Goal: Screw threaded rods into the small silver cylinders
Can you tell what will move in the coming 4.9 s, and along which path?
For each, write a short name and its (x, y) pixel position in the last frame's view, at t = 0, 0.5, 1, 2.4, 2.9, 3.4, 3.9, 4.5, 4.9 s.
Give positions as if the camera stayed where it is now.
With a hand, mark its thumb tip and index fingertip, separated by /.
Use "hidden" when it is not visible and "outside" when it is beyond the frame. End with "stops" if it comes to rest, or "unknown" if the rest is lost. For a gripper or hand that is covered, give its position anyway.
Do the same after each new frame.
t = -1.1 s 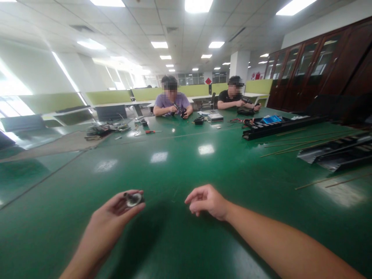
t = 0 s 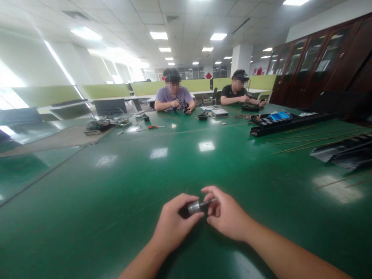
right hand: (211, 220)/(202, 194) (209, 215)/(202, 202) (207, 215)/(202, 209) (207, 213)/(205, 210) (207, 212)/(207, 209) (207, 211)/(206, 209) stops

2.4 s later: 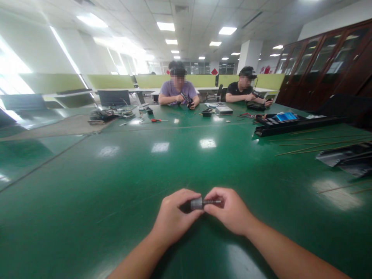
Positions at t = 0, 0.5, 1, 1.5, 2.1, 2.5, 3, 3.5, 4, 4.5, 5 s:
silver cylinder with threaded rod: (201, 203) (200, 202) (200, 203) (199, 201) (198, 201) (198, 201) (197, 199) (196, 197) stops
left hand: (202, 208)/(202, 200) (202, 207)/(202, 199) (202, 207)/(201, 198) (201, 207)/(201, 198) (200, 206)/(200, 197) (200, 205)/(199, 196) (198, 204)/(196, 193) (196, 202)/(195, 191) stops
right hand: (206, 208)/(205, 205) (207, 207)/(207, 204) (207, 206)/(206, 204) (206, 205)/(206, 204) (207, 203)/(206, 203) (207, 204)/(206, 202) (207, 202)/(206, 200) (208, 201)/(207, 199) (209, 200)/(208, 198) (210, 198)/(209, 198) (211, 198)/(210, 198)

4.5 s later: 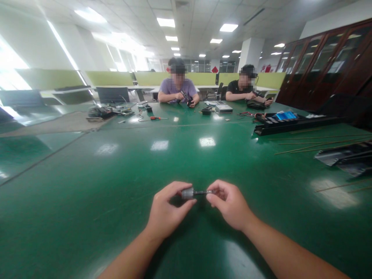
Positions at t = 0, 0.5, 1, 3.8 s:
left hand: (194, 199)/(193, 188) (193, 198)/(192, 188) (192, 198)/(191, 187) (166, 237)/(163, 213)
right hand: (208, 196)/(207, 196) (209, 196)/(208, 196) (209, 194)/(209, 194) (199, 219)/(191, 216)

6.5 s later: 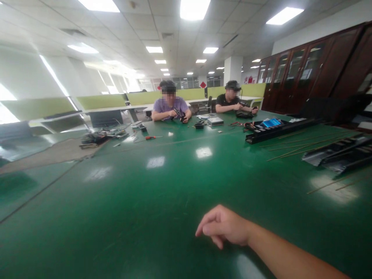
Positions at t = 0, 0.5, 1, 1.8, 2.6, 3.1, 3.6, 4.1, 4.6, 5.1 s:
right hand: (201, 232)/(197, 237) (202, 242)/(196, 238) (203, 233)/(198, 226) (208, 233)/(200, 213) (207, 231)/(202, 223) (206, 230)/(202, 226) (205, 229)/(202, 226) stops

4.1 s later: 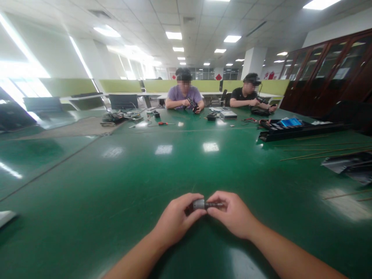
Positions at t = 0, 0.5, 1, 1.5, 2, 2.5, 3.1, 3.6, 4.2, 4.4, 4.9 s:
right hand: (208, 210)/(207, 208) (208, 209)/(206, 207) (208, 208)/(207, 207) (209, 208)/(208, 207) (209, 207)/(208, 206) (210, 207)/(208, 206) (210, 208)/(209, 205) (210, 207)/(209, 205) (211, 205)/(211, 203) stops

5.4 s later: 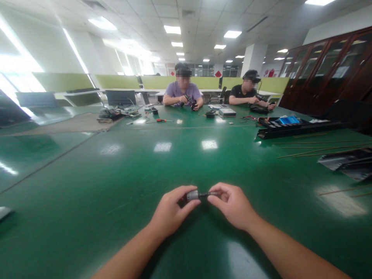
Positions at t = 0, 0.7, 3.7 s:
left hand: (197, 202)/(197, 190) (196, 199)/(196, 188) (171, 212)/(172, 188)
right hand: (210, 198)/(209, 197) (211, 196)/(210, 195) (204, 202)/(207, 202)

